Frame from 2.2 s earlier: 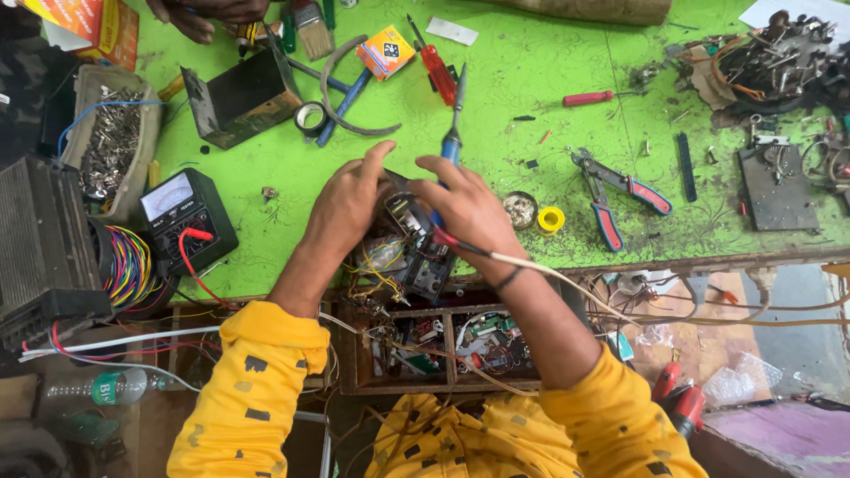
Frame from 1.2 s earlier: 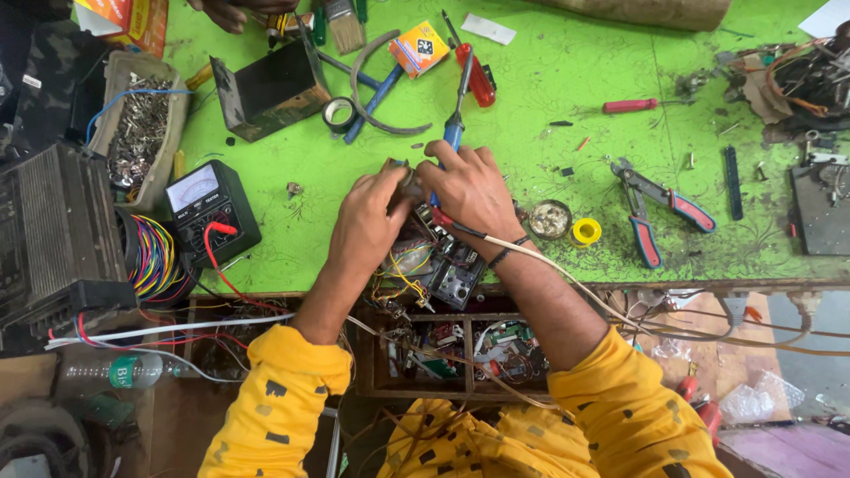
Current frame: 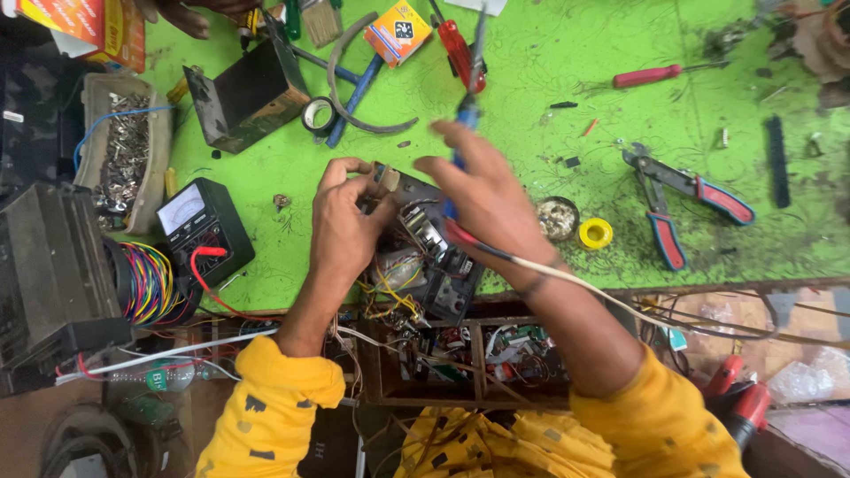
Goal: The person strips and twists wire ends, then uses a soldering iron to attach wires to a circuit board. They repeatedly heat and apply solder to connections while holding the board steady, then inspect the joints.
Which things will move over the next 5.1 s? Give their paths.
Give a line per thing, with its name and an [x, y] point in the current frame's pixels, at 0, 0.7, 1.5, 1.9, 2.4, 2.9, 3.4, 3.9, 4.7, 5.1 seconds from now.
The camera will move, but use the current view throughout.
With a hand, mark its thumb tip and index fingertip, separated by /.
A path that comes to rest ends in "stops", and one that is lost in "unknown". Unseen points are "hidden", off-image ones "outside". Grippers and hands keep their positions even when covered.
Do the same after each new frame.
blue-handled soldering iron: [466, 122] [589, 185] [533, 173] [517, 170] [511, 168] [511, 168] [511, 169] [513, 165] [522, 165] [528, 164]
open black electronic unit with circuit boards and wires: [418, 247] [434, 227] [439, 219] stops
left hand: [392, 201]/[384, 196] [402, 182]/[397, 181] [408, 184]/[404, 176] stops
right hand: [442, 199]/[426, 171] [596, 207]/[601, 191] [527, 180]/[535, 163] [509, 176]/[514, 163] [503, 171]/[507, 160] [502, 172]/[505, 161] [502, 172]/[507, 161] [503, 170]/[508, 158] [513, 168]/[519, 157] [516, 169]/[524, 157]

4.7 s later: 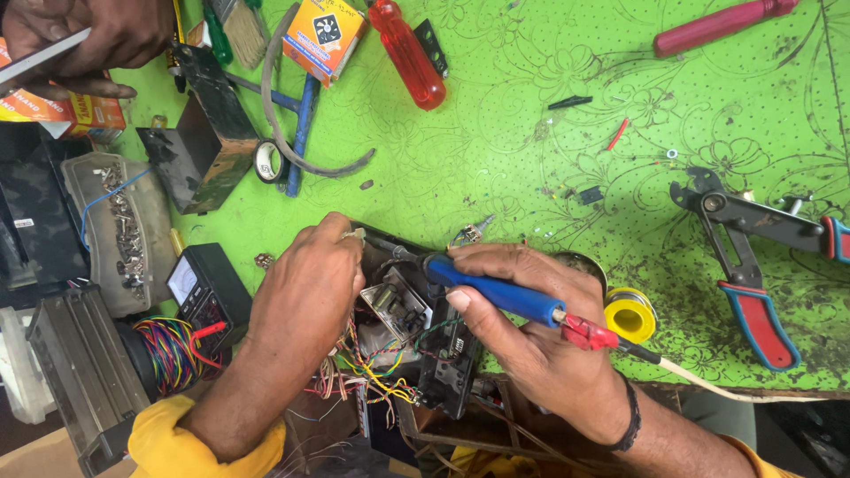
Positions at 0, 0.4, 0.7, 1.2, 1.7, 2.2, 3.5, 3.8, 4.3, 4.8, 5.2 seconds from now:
blue-handled soldering iron: [470, 284] [477, 284] [462, 298] [457, 291] [458, 288] [459, 285] [469, 282] [536, 321] outside [743, 324] outside
open black electronic unit with circuit boards and wires: [400, 311] [398, 315] [398, 320] [397, 315] [397, 314] [397, 313] [401, 312] [399, 314] [393, 326] [392, 330] [394, 335]
yellow solder wire spool: [628, 316] [628, 316] [628, 316] [628, 316] [628, 316] [628, 316] [628, 316] [628, 316] [727, 418] [673, 399] [628, 383]
left hand: [359, 278]/[350, 266] [354, 278]/[347, 269] [350, 280]/[346, 272] [353, 279]/[348, 269] [355, 279]/[347, 269] [356, 279]/[347, 267] [357, 279]/[347, 267] [355, 279]/[349, 265] [346, 289]/[337, 280] [321, 282]/[332, 270] [324, 285]/[333, 271]
right hand: [454, 294]/[464, 271] [459, 296]/[471, 273] [448, 306]/[456, 281] [438, 299]/[452, 273] [441, 297]/[456, 270] [443, 297]/[454, 267] [457, 293]/[475, 271] [504, 326]/[526, 283] outside [653, 370]/[618, 350] outside

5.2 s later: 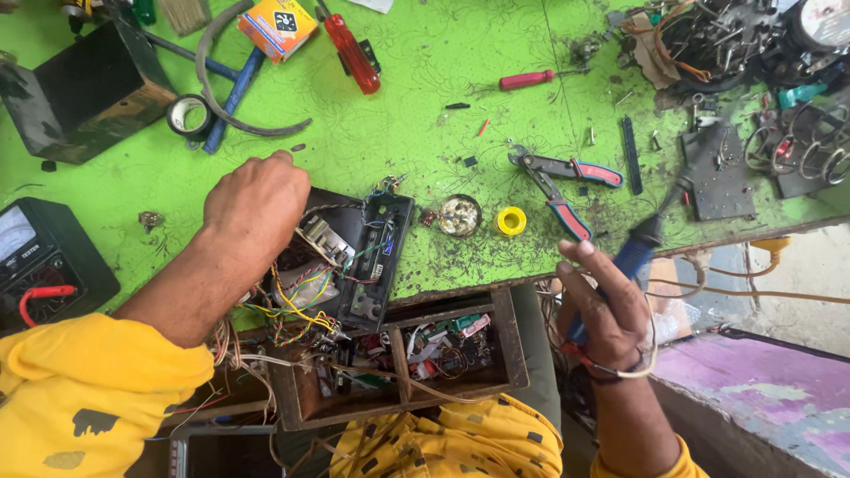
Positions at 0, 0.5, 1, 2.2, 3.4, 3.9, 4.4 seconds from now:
blue-handled soldering iron: [636, 250] [564, 207] [551, 213] [549, 277] [635, 311] [639, 312] [625, 302]
right hand: [556, 282]/[559, 264] [491, 235]/[505, 205] [506, 265]/[496, 217] [555, 290]/[563, 267] [661, 315]/[658, 314] [665, 316]/[662, 319] [658, 310]/[657, 314]

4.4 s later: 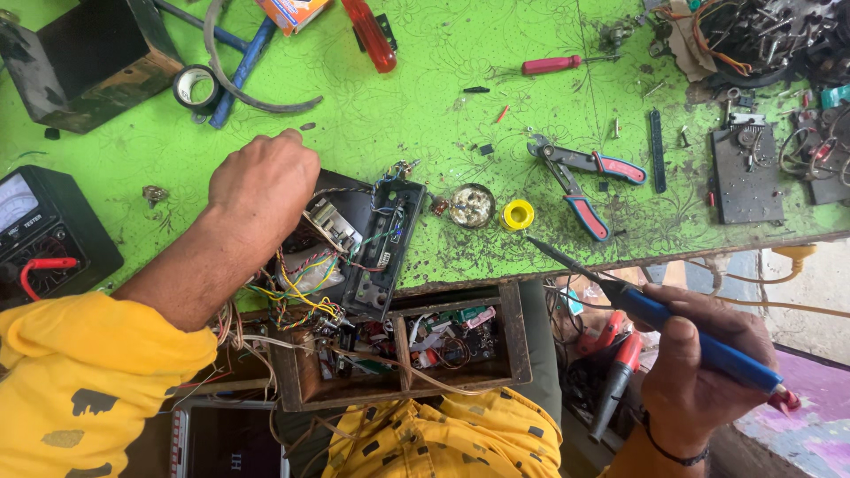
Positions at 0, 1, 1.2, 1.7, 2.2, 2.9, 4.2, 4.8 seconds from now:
blue-handled soldering iron: [645, 308] [515, 113] [499, 110] [478, 112] [477, 115] [478, 116] [488, 119] [487, 121]
left hand: [280, 185]/[287, 176] [292, 172]/[299, 171] [304, 179]/[302, 170] [308, 178]/[304, 168] [311, 174]/[305, 168] [316, 171]/[309, 167] [316, 172]/[308, 170] [325, 183]/[315, 161]
right hand: [681, 320]/[678, 323] [443, 196]/[472, 187] [425, 186]/[451, 179] [407, 173]/[430, 168] [407, 172]/[427, 167] [410, 169]/[427, 165] stops

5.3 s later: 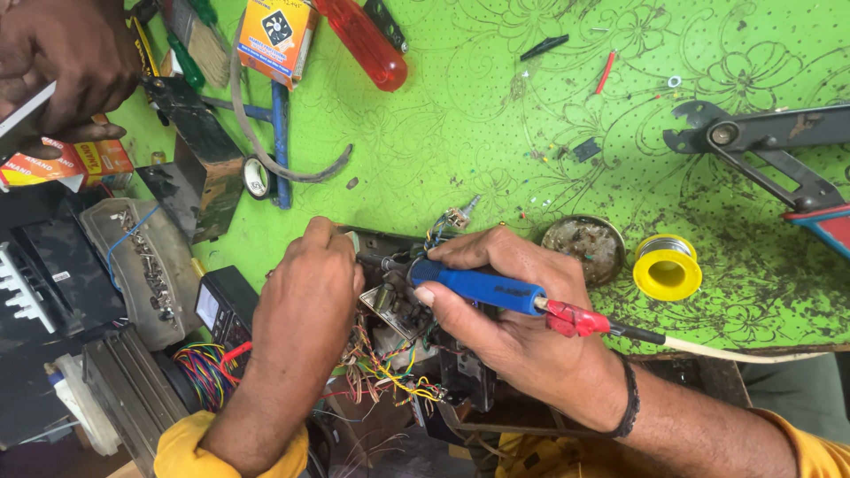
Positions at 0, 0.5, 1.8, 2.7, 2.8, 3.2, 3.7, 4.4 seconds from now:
blue-handled soldering iron: [453, 281] [455, 278] [801, 426] hidden hidden hidden hidden hidden
left hand: [355, 269]/[342, 261] [357, 272]/[345, 263] [323, 290]/[330, 282] [288, 441]/[278, 418] outside/[263, 458] [235, 450]/[236, 433] outside/[375, 468] [383, 477]/[393, 446]
right hand: [425, 290]/[452, 271] [426, 288]/[455, 268] outside/[828, 357] unknown

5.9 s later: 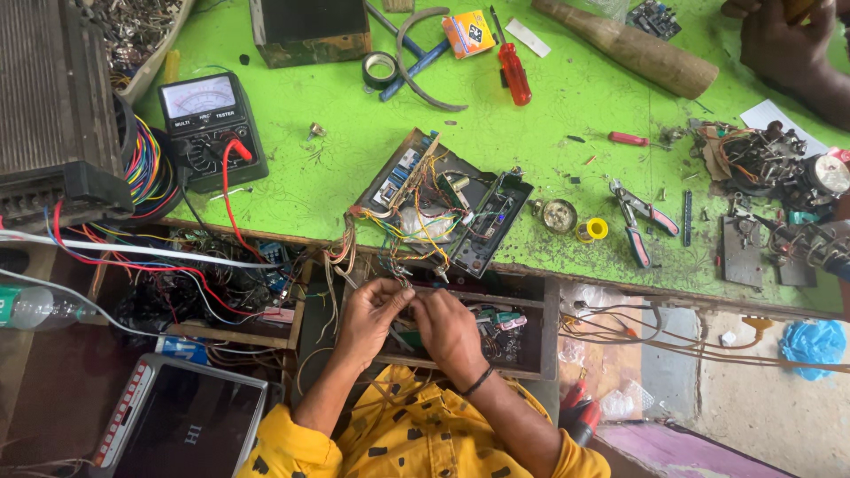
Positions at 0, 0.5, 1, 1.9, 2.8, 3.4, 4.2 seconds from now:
left hand: [410, 292]/[409, 294] [406, 298]/[404, 292] [401, 294]/[404, 289] [400, 301]/[406, 288] [397, 298]/[404, 292] [374, 297]/[372, 281] [435, 274]/[438, 267]
right hand: [418, 303]/[422, 300] [416, 303]/[417, 314] [430, 295]/[430, 307] [413, 306]/[419, 300] [407, 309]/[410, 299] [441, 301]/[441, 308] [454, 277]/[443, 290]

